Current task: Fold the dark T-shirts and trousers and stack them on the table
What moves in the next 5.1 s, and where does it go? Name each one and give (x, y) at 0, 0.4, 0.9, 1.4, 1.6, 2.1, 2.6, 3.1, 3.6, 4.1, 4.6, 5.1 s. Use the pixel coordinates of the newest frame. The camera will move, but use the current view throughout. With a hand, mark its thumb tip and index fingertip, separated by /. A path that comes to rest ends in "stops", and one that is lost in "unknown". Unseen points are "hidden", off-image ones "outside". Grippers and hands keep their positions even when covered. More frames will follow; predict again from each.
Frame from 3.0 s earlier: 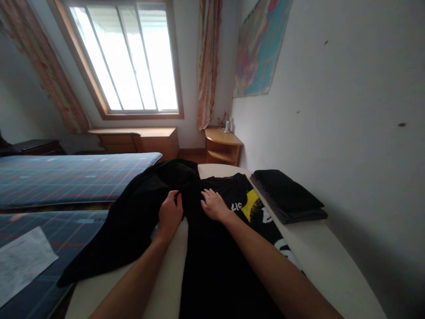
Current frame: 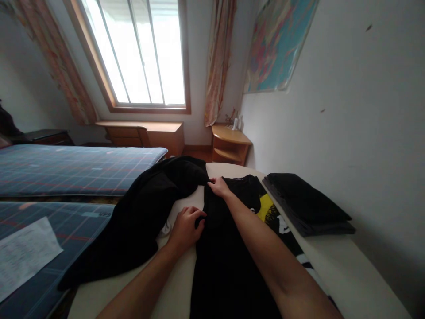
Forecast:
right hand: (208, 182)/(208, 182) (214, 182)/(208, 178) (203, 199)/(205, 189) (212, 186)/(214, 180) (219, 183)/(220, 178) (225, 179)/(222, 178) (226, 175)/(225, 176) (225, 177)/(224, 177) (215, 182)/(211, 182) (205, 200)/(207, 189) (210, 188)/(209, 182) (208, 181)/(205, 180)

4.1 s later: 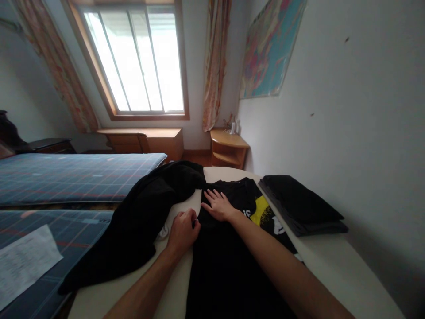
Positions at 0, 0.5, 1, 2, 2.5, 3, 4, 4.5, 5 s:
black T-shirt with yellow and white print: (233, 235) (234, 235) (233, 233) (233, 237) (237, 238) (250, 241) (257, 246) stops
left hand: (194, 221)/(195, 221) (194, 221)/(196, 222) (195, 222)/(198, 220) (197, 223)/(196, 224) (209, 229)/(213, 224) (232, 228)/(239, 225) (251, 256)/(251, 250) (259, 244)/(259, 243) (222, 206)/(224, 199)
right hand: (202, 203)/(204, 193) (207, 192)/(206, 185) (205, 184)/(202, 184) (202, 199)/(205, 194) (209, 205)/(210, 193) (222, 195)/(217, 187) (236, 209)/(232, 194) (239, 205)/(232, 195) (256, 201)/(253, 194)

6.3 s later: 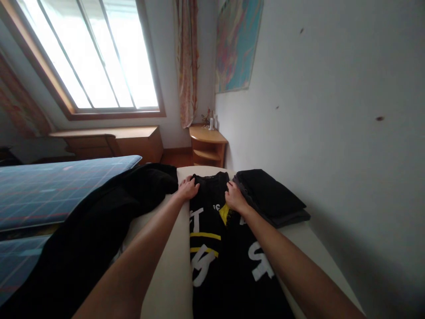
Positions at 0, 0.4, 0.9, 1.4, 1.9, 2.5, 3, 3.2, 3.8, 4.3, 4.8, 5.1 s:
black T-shirt with yellow and white print: (224, 239) (219, 234) (219, 240) (220, 251) (222, 270) (222, 263) (219, 268) (213, 270) (211, 275) (210, 270) (210, 274) (207, 273)
left hand: (198, 184)/(196, 180) (200, 185)/(197, 172) (193, 217)/(188, 208) outside/(187, 308) outside (186, 276)/(197, 261) (180, 259)/(188, 257) (175, 254)/(183, 251) (174, 259)/(182, 251) (182, 292)/(189, 283) (183, 310)/(184, 311) outside
right hand: (226, 192)/(225, 183) (225, 189)/(224, 183) (229, 199)/(225, 193) (221, 214)/(211, 208) (226, 254)/(215, 257) (229, 275)/(216, 265) outside outside outside outside outside (227, 276)/(225, 276)

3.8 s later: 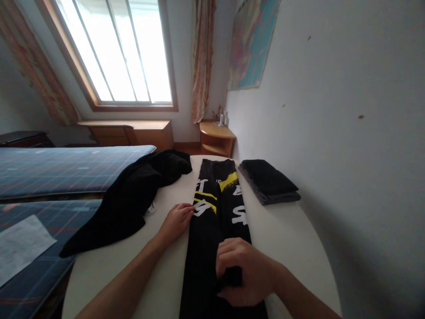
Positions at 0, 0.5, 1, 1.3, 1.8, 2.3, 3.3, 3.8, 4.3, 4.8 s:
left hand: (192, 211)/(197, 209) (199, 229)/(203, 224) (200, 236)/(200, 237) (206, 313)/(209, 297) (209, 315)/(210, 313) (196, 280)/(199, 278) unknown
right hand: (219, 299)/(221, 288) outside/(213, 311) (218, 312)/(216, 314) (230, 220)/(229, 222) (229, 218)/(228, 220) (219, 287)/(216, 259) (213, 179)/(217, 181) (209, 177)/(212, 176) (210, 179)/(213, 175) (215, 179)/(214, 177)

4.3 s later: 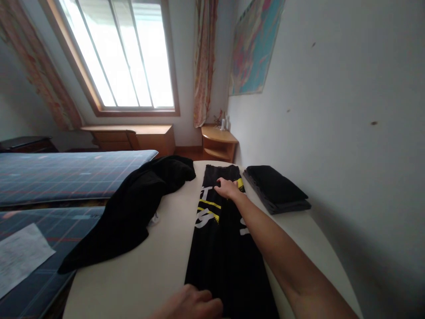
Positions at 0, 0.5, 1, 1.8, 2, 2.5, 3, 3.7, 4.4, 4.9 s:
left hand: outside (229, 318)/(232, 318) (228, 286)/(239, 287) (234, 296)/(245, 281) (230, 300)/(244, 254) (214, 268)/(227, 263) (218, 278)/(226, 277) (220, 276)/(232, 277) (233, 297)/(241, 292) outside
right hand: (215, 186)/(217, 182) (220, 187)/(219, 184) (229, 189)/(222, 185) (229, 194)/(226, 186) (226, 206)/(226, 196) (235, 249)/(228, 252) (239, 275)/(239, 274) (240, 276)/(235, 278) (247, 278)/(239, 276) (240, 284)/(233, 277)

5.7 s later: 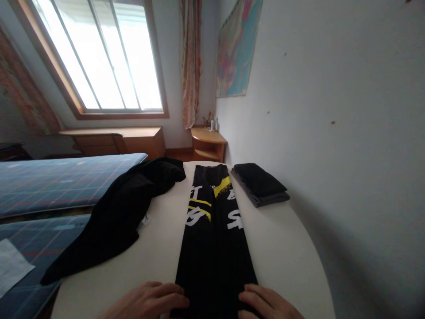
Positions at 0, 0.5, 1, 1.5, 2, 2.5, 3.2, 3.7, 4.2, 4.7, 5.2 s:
black T-shirt with yellow and white print: (214, 221) (214, 222) (213, 236) (214, 212) (210, 207) (211, 207) (211, 249) stops

